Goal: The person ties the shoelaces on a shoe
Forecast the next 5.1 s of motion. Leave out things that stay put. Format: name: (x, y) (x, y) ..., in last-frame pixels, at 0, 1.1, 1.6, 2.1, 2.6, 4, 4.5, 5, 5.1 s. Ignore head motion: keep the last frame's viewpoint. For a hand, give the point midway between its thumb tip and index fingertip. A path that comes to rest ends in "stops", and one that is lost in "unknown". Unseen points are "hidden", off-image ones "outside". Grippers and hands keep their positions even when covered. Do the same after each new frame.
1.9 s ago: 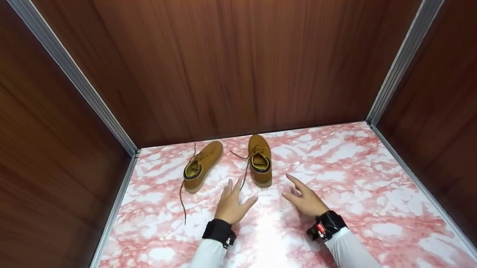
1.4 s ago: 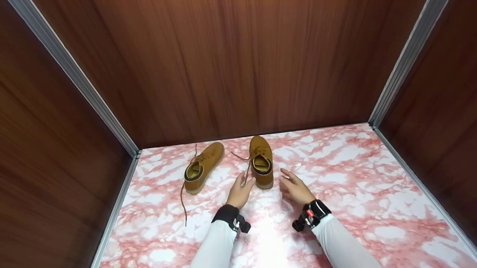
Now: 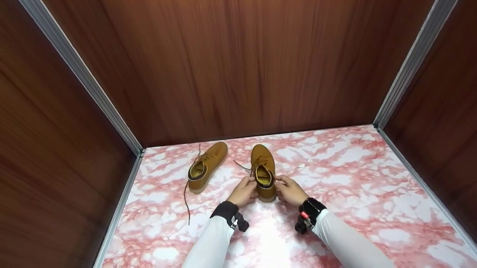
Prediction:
tan suede shoe: (264, 172) (261, 200) stops
brown shoelace: (259, 162) (258, 191) (257, 192) (257, 191) (258, 191) (260, 188) stops
left hand: (261, 179) (258, 210) (258, 212) (258, 211) (260, 211) (260, 209) (259, 196) (260, 189) (258, 186)
right hand: (277, 178) (276, 209) (275, 212) (276, 209) (267, 198) (267, 178) (282, 157) (293, 156) (295, 156)

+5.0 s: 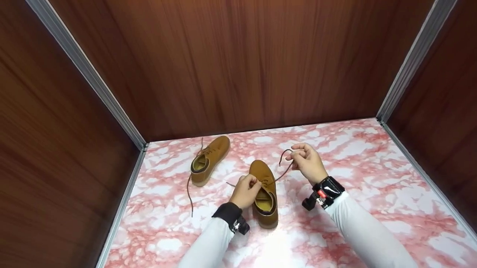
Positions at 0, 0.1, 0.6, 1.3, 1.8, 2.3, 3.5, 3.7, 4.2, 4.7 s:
left hand: (262, 181) (259, 179) (246, 162) (264, 169) (263, 168) (268, 175) (265, 174) (266, 172) (267, 169) (266, 168)
right hand: (294, 149) (296, 149) (296, 153) (302, 156) (301, 155) (294, 148) (288, 159) (285, 166) (282, 184) (282, 186)

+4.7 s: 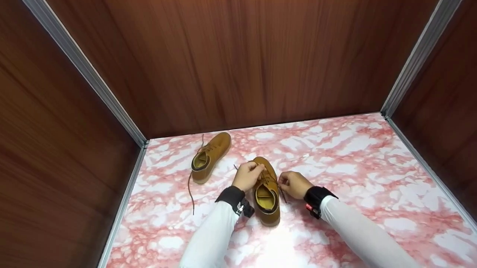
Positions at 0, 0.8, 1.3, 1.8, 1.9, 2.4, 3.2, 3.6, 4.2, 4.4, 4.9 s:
left hand: (268, 166) (262, 161) (259, 159) (259, 161) (260, 162) (259, 167) (258, 170) (258, 170) (259, 169) stops
right hand: (284, 183) (291, 170) (286, 167) (280, 164) (276, 164) (266, 168) (280, 170) (279, 174) (278, 178) (283, 177) (293, 174)

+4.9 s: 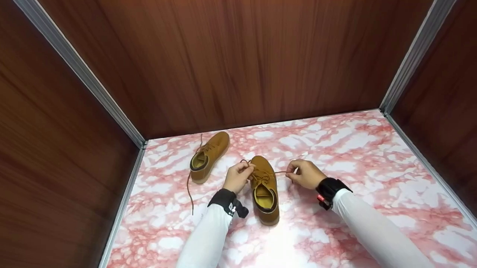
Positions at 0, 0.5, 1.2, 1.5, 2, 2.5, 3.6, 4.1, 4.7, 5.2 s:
left hand: (258, 165) (254, 164) (248, 158) (244, 160) (243, 162) (237, 167) (242, 175) (239, 171) (243, 154) (263, 156)
right hand: (291, 173) (300, 167) (303, 152) (304, 152) (313, 149) (318, 151) (313, 162) stops

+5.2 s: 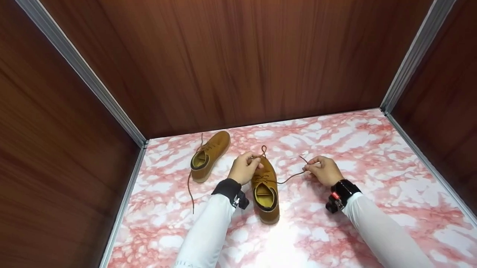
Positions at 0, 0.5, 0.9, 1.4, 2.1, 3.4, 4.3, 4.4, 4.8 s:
brown shoelace: (263, 179) (263, 180) (263, 180) (263, 180) (263, 180) (261, 177) (253, 176) stops
left hand: (264, 155) (258, 164) (258, 165) (255, 168) (251, 174) (247, 173) stops
right hand: (310, 164) (309, 163) (309, 162) (308, 159) (292, 140) (272, 162) (259, 184) (259, 182) (261, 180)

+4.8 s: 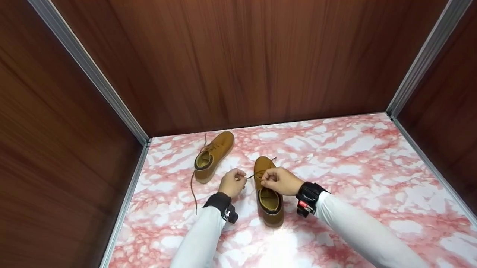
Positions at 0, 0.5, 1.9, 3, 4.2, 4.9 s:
brown shoelace: (259, 177) (260, 177) (264, 178) (267, 181) stops
left hand: (250, 175) (256, 175) (249, 180) (267, 183) (270, 176) (267, 176)
right hand: (266, 182) (267, 181) (276, 169) (278, 166) (276, 166) (275, 163)

